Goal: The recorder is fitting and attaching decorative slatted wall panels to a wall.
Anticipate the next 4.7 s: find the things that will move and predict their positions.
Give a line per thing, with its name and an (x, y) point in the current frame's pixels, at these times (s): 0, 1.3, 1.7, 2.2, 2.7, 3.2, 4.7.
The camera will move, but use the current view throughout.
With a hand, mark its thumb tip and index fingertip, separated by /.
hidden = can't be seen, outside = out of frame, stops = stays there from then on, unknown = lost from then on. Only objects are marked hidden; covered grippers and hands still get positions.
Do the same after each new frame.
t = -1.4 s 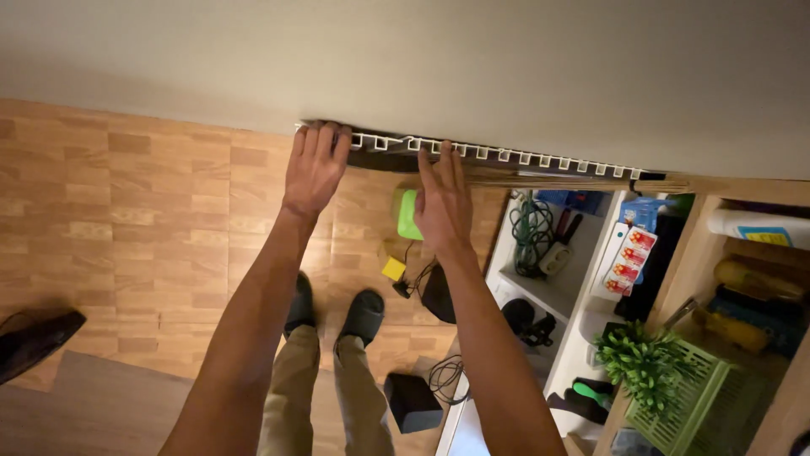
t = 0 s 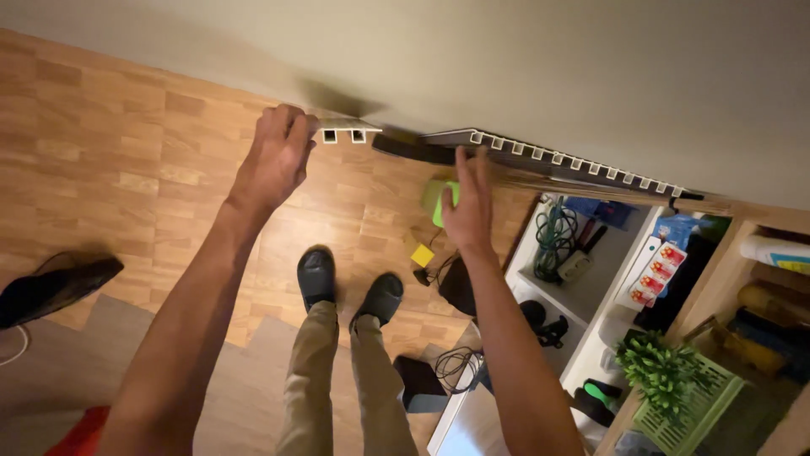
dark slatted wall panel: (337, 130) outside outside outside outside outside outside
left hand: (310, 143)/(316, 124) outside outside outside outside outside outside

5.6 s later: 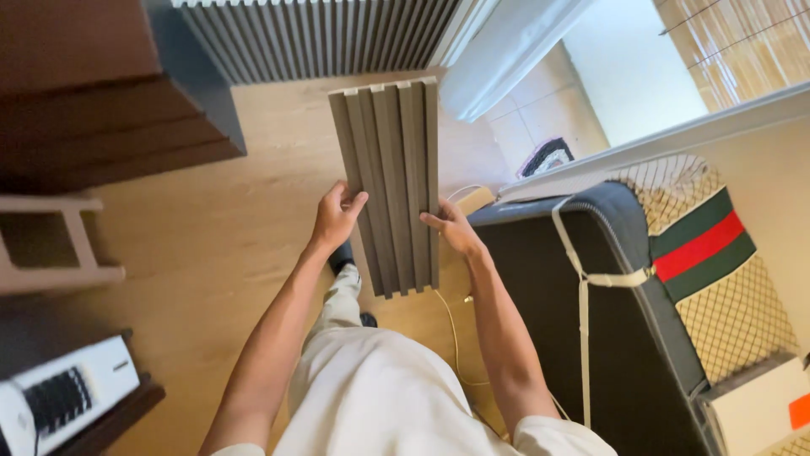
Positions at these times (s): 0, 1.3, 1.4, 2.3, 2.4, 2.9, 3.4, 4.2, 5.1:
dark slatted wall panel: (394, 187) outside outside outside outside (423, 15) (443, 14) outside outside
left hand: (365, 195)/(357, 194) (424, 9)/outside (423, 8)/outside (445, 8)/outside (442, 21)/(433, 13) (451, 54)/(437, 57) (461, 44)/(453, 43) outside/(461, 1) outside
right hand: (422, 217)/(418, 204) outside outside outside outside (436, 23)/(432, 16) (471, 13)/(468, 8) outside outside

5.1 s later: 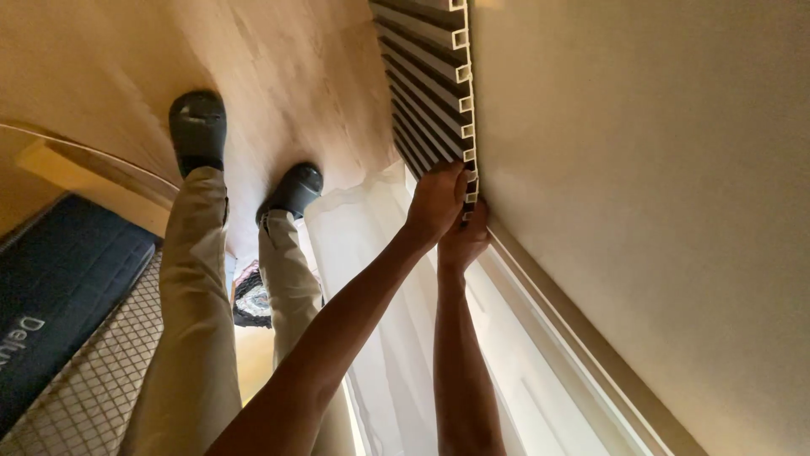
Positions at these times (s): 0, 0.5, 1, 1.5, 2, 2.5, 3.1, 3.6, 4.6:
dark slatted wall panel: (456, 200) (453, 197) (454, 210) (458, 209) (457, 210) (459, 213) (455, 211) (436, 209) hidden
left hand: (465, 171)/(463, 177) (476, 180)/(463, 171) (479, 177)/(466, 166) (480, 172)/(470, 171) (475, 185)/(465, 167) (478, 198)/(470, 162) (470, 206)/(458, 159) (306, 209)/(311, 193) unknown
right hand: (458, 199)/(469, 197) (445, 196)/(472, 189) (431, 239)/(428, 231) (455, 230)/(456, 214) (451, 226)/(448, 213) (457, 227)/(459, 210) (416, 223)/(432, 207) (366, 172)/(355, 188) unknown

